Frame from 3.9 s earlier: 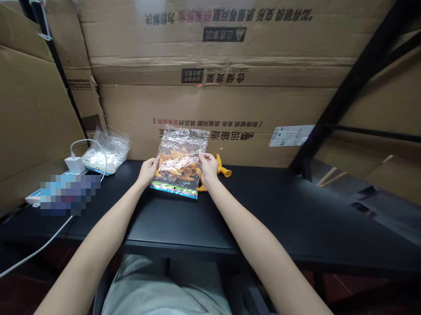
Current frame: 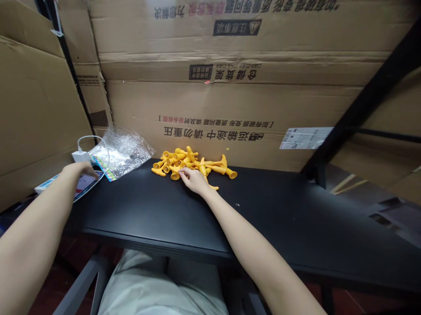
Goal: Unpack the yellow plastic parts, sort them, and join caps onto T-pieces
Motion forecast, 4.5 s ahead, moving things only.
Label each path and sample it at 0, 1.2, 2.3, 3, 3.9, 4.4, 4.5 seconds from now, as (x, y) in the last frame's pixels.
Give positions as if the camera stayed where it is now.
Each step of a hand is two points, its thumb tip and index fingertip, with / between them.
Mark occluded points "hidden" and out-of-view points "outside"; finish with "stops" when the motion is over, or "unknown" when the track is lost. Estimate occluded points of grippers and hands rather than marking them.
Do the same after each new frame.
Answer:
clear plastic bag with colorful header: (127, 154) (130, 154) hidden (117, 142) stops
right hand: (181, 173)/(177, 174) (181, 174)/(177, 174) (188, 168)/(186, 169) (202, 159)/(210, 148) (180, 170)/(178, 165) (182, 167)/(180, 162) (182, 167)/(180, 164)

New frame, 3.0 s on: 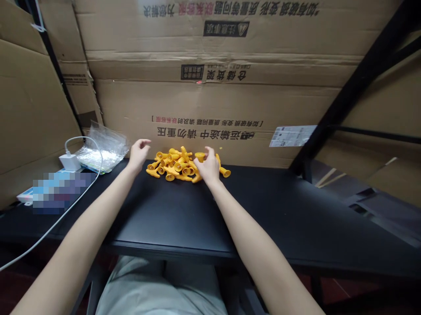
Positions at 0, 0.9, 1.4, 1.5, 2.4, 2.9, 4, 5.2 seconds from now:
yellow T-piece with metal screw: hidden (159, 165) (163, 165) (163, 165) (137, 163) hidden (128, 158) (127, 159)
yellow plastic cap: hidden (178, 169) (177, 165) (178, 166) (217, 163) (214, 163) (242, 164) (224, 161)
left hand: (147, 147)/(150, 142) (159, 166)/(163, 158) (163, 169)/(163, 162) (163, 170)/(164, 162) (137, 169)/(142, 165) unknown
right hand: (196, 159)/(204, 148) (175, 171)/(173, 166) (177, 167)/(174, 162) (177, 168)/(174, 164) (212, 160)/(215, 159) (208, 161)/(211, 159) (240, 162)/(243, 161) (219, 165)/(221, 168)

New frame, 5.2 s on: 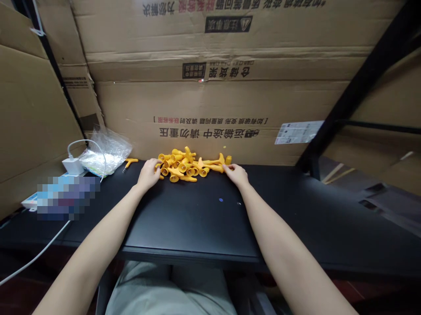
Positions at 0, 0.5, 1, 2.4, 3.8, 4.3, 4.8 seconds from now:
yellow T-piece with metal screw: hidden hidden hidden (171, 168) (140, 160) (136, 157) (135, 158)
yellow plastic cap: hidden hidden hidden (190, 166) (242, 168) (239, 162) (235, 160)
left hand: (157, 167)/(162, 164) (158, 168)/(164, 165) (158, 168)/(164, 165) (172, 170)/(173, 164) (142, 164)/(141, 162) (140, 166)/(139, 156) unknown
right hand: (224, 165)/(226, 167) (221, 164)/(224, 160) (208, 162)/(206, 158) (190, 166)/(185, 165) (241, 169)/(243, 166) (233, 170)/(234, 167) (232, 169)/(232, 167)

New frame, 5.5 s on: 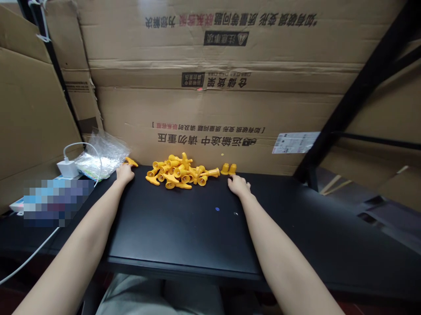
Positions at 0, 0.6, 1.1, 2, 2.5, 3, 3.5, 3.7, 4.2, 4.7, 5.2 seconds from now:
yellow T-piece with metal screw: hidden hidden hidden hidden hidden (162, 163) (167, 170) (164, 173) stops
right hand: (229, 178)/(229, 176) (229, 179)/(229, 177) (229, 178)/(228, 176) (213, 166)/(213, 163) (198, 165)/(195, 159) (180, 170)/(183, 166) (185, 174)/(183, 173) (187, 172)/(183, 171) (188, 175)/(183, 176) (187, 177)/(184, 174) (190, 173)/(183, 170)

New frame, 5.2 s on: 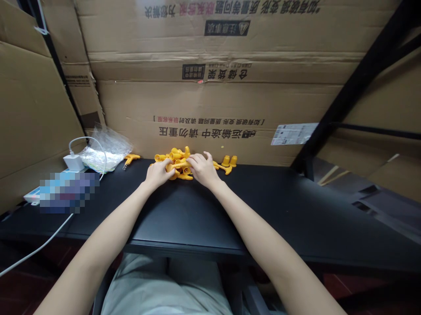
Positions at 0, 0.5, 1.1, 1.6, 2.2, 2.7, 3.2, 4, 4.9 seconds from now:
yellow T-piece with metal screw: (170, 166) (155, 159) (140, 156) (134, 156) (133, 157) (135, 156) (136, 155) (140, 158) hidden
yellow plastic cap: (187, 164) (215, 155) (239, 167) (242, 163) (236, 161) stops
yellow T-piece with metal screw: (227, 169) (227, 169) (227, 169) (227, 169) (227, 169) (227, 169) (227, 169) (225, 166) (218, 154)
yellow plastic cap: hidden hidden (210, 162) (210, 162) (210, 162) (210, 162) (210, 162) (210, 162) (213, 140)
left hand: (174, 169)/(172, 164) (158, 163)/(160, 159) (146, 161)/(144, 152) (137, 161)/(137, 156) (138, 166)/(135, 159) (137, 165)/(139, 159) (135, 164)/(141, 158) (140, 166)/(143, 163) (148, 159)/(151, 154)
right hand: (191, 165)/(185, 162) (213, 156)/(214, 152) (239, 170)/(242, 168) (235, 171)/(237, 167) (233, 169)/(233, 167) (233, 167)/(230, 165) (232, 167)/(229, 165) (223, 167)/(222, 165) (214, 153)/(214, 154)

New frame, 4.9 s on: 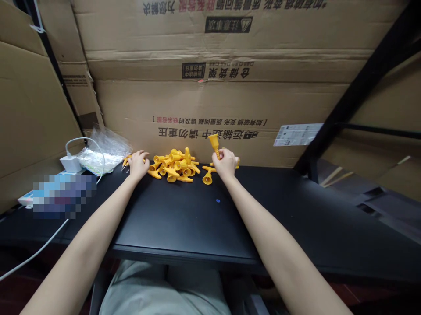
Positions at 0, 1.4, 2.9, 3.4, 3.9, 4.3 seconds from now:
yellow T-piece with metal screw: (219, 157) (163, 160) (152, 161) (141, 154) (137, 156) (135, 157)
yellow plastic cap: (214, 141) (186, 160) (252, 167) (248, 165) (245, 164) (243, 162)
left hand: (147, 160)/(150, 155) (161, 165)/(162, 156) (156, 165)/(156, 160) (144, 162)/(147, 153) unknown
right hand: (215, 154)/(215, 155) (187, 158)/(189, 162) (246, 172)/(249, 171) unknown

